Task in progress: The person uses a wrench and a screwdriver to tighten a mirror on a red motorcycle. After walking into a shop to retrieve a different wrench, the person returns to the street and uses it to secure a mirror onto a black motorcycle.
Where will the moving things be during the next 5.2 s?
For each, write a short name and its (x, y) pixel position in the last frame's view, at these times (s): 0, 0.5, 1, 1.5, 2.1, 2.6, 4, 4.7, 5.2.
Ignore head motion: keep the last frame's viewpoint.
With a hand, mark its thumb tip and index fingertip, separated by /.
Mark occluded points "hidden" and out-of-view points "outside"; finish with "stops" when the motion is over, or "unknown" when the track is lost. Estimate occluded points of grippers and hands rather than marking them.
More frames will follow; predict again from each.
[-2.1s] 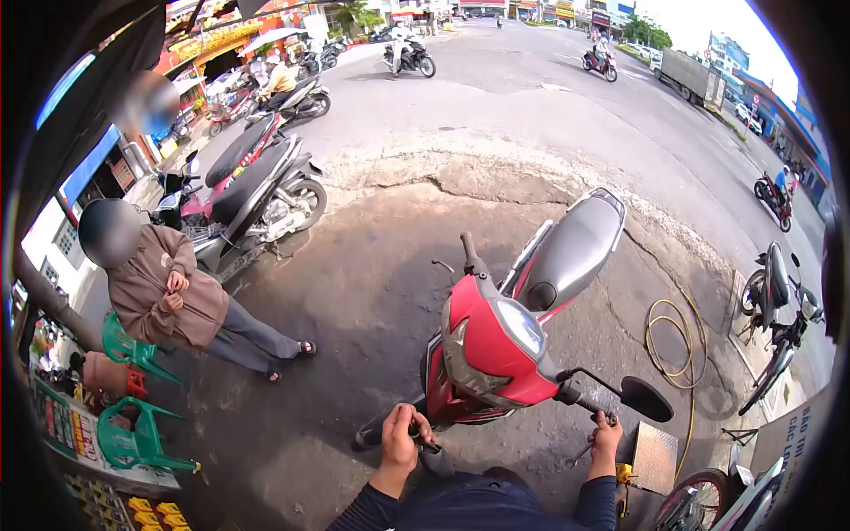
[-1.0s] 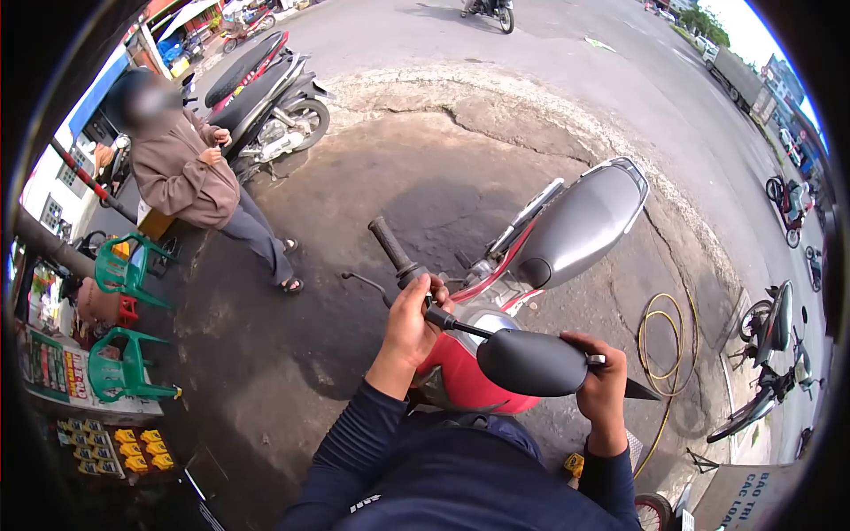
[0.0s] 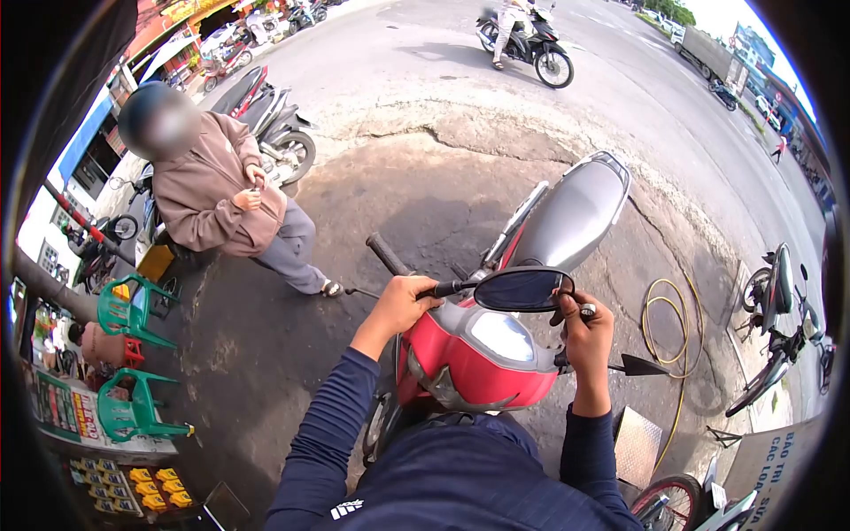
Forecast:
black oval rear-view mirror with stem: (521, 289) (493, 291) (484, 295) (475, 298) (438, 357) (411, 349) (438, 351) (324, 283) (339, 366)
silver combination wrench: (582, 321) (549, 341) (517, 331) (479, 320) (497, 376) hidden (536, 364) (358, 293) (338, 395)
left hand: (438, 302)/(439, 289) (411, 327)/(414, 317) (408, 326)/(404, 317) (408, 325)/(401, 317) (411, 324)/(406, 316) (411, 323)/(412, 314) (404, 325)/(395, 316) (412, 317)/(404, 306) (421, 314)/(411, 309)
right hand: (564, 296)/(558, 293) (544, 267)/(533, 277) (344, 417)/(352, 395) (457, 335)/(479, 329) (417, 427)/(429, 415) (397, 427)/(413, 415) (458, 413)/(470, 405) (332, 352)/(342, 340) (316, 408)/(354, 383)

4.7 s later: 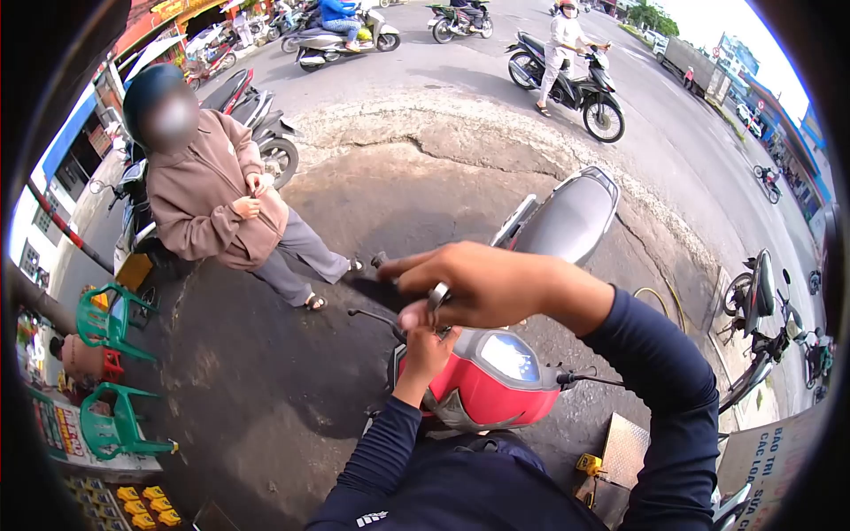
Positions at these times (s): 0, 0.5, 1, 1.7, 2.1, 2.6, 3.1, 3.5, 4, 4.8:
black oval rear-view mirror with stem: (382, 291) (406, 376) (435, 364) (521, 259) (454, 398) (353, 314) (415, 278) (414, 271) (407, 272) (398, 278)
silver combination wrench: (437, 297) (438, 404) (429, 438) (605, 255) (490, 439) (428, 266) (403, 230) (541, 198) (501, 343) (509, 316)
left hand: (461, 324)/(452, 313) (466, 321)/(456, 316) (461, 322)/(452, 313) (462, 325)/(452, 319) (465, 328)/(457, 320) (450, 326)/(449, 329) (454, 330)/(446, 324) (448, 326)/(389, 274) (421, 251)/(412, 250) (451, 337)/(444, 331)
right hand: (414, 361)/(416, 348) (419, 422)/(448, 390) (438, 440)/(455, 416) (551, 282)/(565, 279) (493, 444)/(496, 429) (359, 311)/(366, 296) (398, 242)/(415, 226) (519, 179)/(519, 214) (510, 280)/(512, 308) (549, 304)/(525, 312)

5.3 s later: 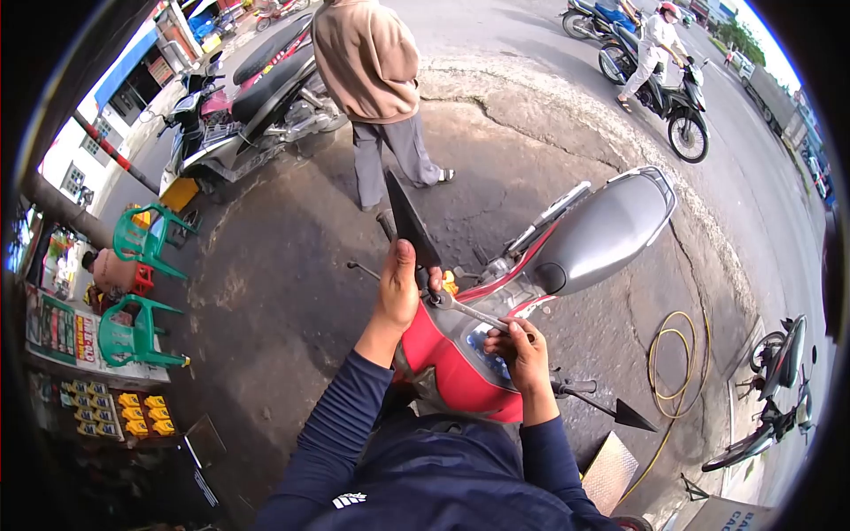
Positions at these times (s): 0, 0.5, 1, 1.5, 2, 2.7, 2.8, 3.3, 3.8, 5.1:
black oval rear-view mirror with stem: (410, 226) (395, 229) (388, 218) (376, 234) (378, 259) (376, 252) (383, 245) (394, 219) hidden hidden
silver combination wrench: (481, 316) (474, 277) (448, 260) (427, 260) (551, 377) (507, 421) (506, 424) hidden hidden hidden
left hand: (399, 241)/(430, 230) (386, 254)/(417, 238) (380, 250)/(410, 228) (378, 270)/(397, 240) (437, 317)/(422, 309) (437, 311)/(421, 316) (433, 315)/(417, 317) (351, 437)/(331, 413) outside outside
right hand: (514, 322)/(502, 320) (509, 235)/(501, 250) (472, 191)/(472, 213) (416, 186)/(429, 207) (567, 307)/(569, 332) (511, 362)/(518, 378) (512, 360)/(517, 378) (411, 305)/(427, 294) (314, 464)/(324, 472) outside

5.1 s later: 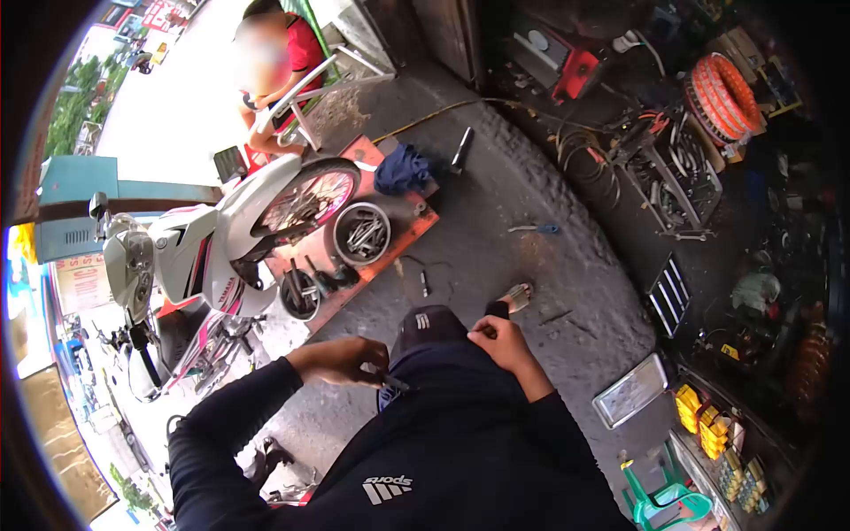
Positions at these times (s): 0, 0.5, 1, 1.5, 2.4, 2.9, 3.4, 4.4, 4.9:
long screwdriver with dark orange handle: hidden hidden hidden hidden hidden (709, 167) (717, 218) (404, 462) (280, 502)
left hand: (383, 388)/(382, 379) (655, 220)/(651, 195) (713, 172)/(705, 168) (736, 204)/(733, 201) (695, 208)/(692, 210) (654, 262)/(656, 274) (706, 228)/(702, 227) (429, 466)/(443, 459) (291, 503)/(295, 497)
right hand: (471, 338)/(475, 335) (673, 216)/(659, 200) (736, 174)/(729, 160) (750, 215)/(746, 216) (676, 169)/(676, 169) (710, 166)/(714, 174) (721, 214)/(722, 218) (373, 454)/(375, 459) (259, 499)/(260, 497)

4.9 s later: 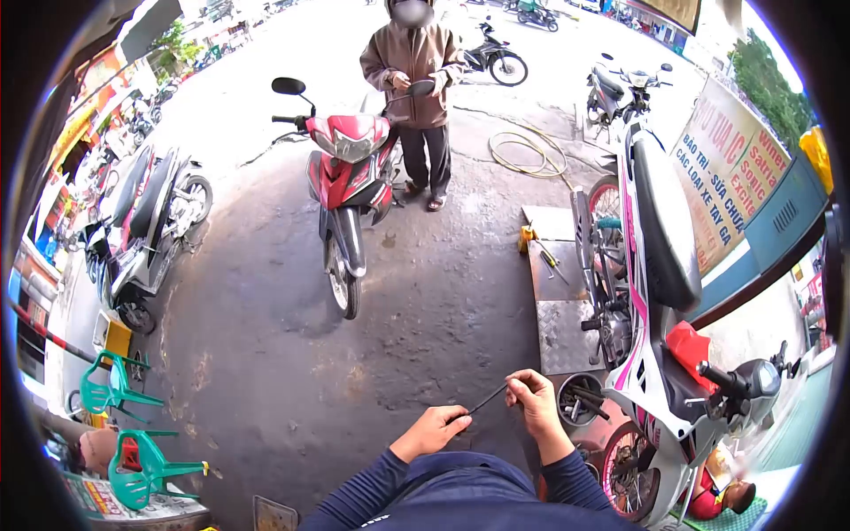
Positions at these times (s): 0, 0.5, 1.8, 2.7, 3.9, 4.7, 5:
long screwdriver with dark orange handle: (481, 404) (487, 182) (431, 104) (434, 106) (434, 109) (546, 143) (558, 126)
left hand: (469, 420)/(468, 420) (492, 176)/(495, 182) (421, 88)/(417, 96) (419, 89)/(419, 96) (415, 90)/(416, 98) (496, 130)/(489, 136) (493, 77)/(491, 80)
right hand: (510, 382)/(508, 381) (487, 205)/(488, 209) (434, 112)/(439, 110) (436, 115)/(440, 109) (436, 112)/(437, 116) (542, 144)/(545, 148) (561, 176)/(561, 179)

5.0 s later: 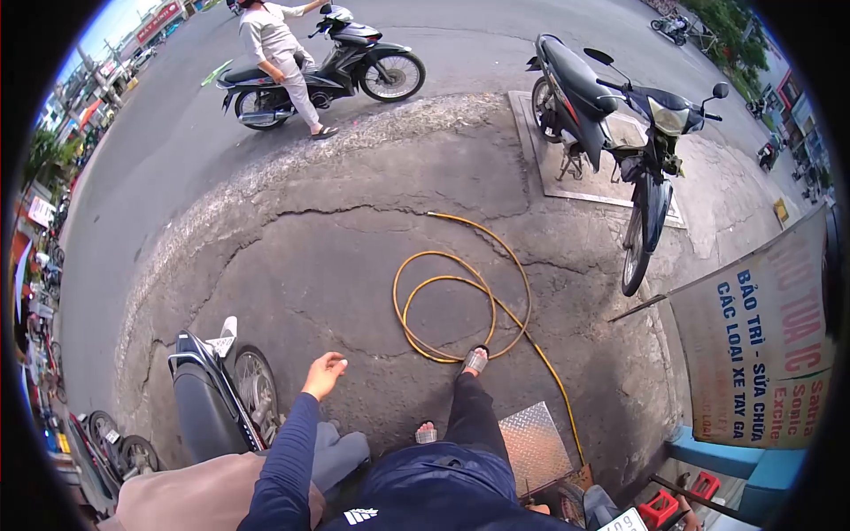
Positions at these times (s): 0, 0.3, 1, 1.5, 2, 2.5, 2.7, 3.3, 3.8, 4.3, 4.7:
long screwdriver with dark orange handle: (524, 408) (538, 306) (479, 91) (453, 33) (380, 8) outside stops
left hand: (345, 362)/(343, 357) (380, 354)/(370, 363) (340, 58)/(338, 62) (392, 50)/(393, 61) outside/(354, 2) outside stops
right hand: (524, 509)/(525, 510) (537, 314)/(542, 323) (493, 126)/(498, 132) (451, 35)/(454, 37) (385, 8)/(385, 9) outside outside outside outside outside outside

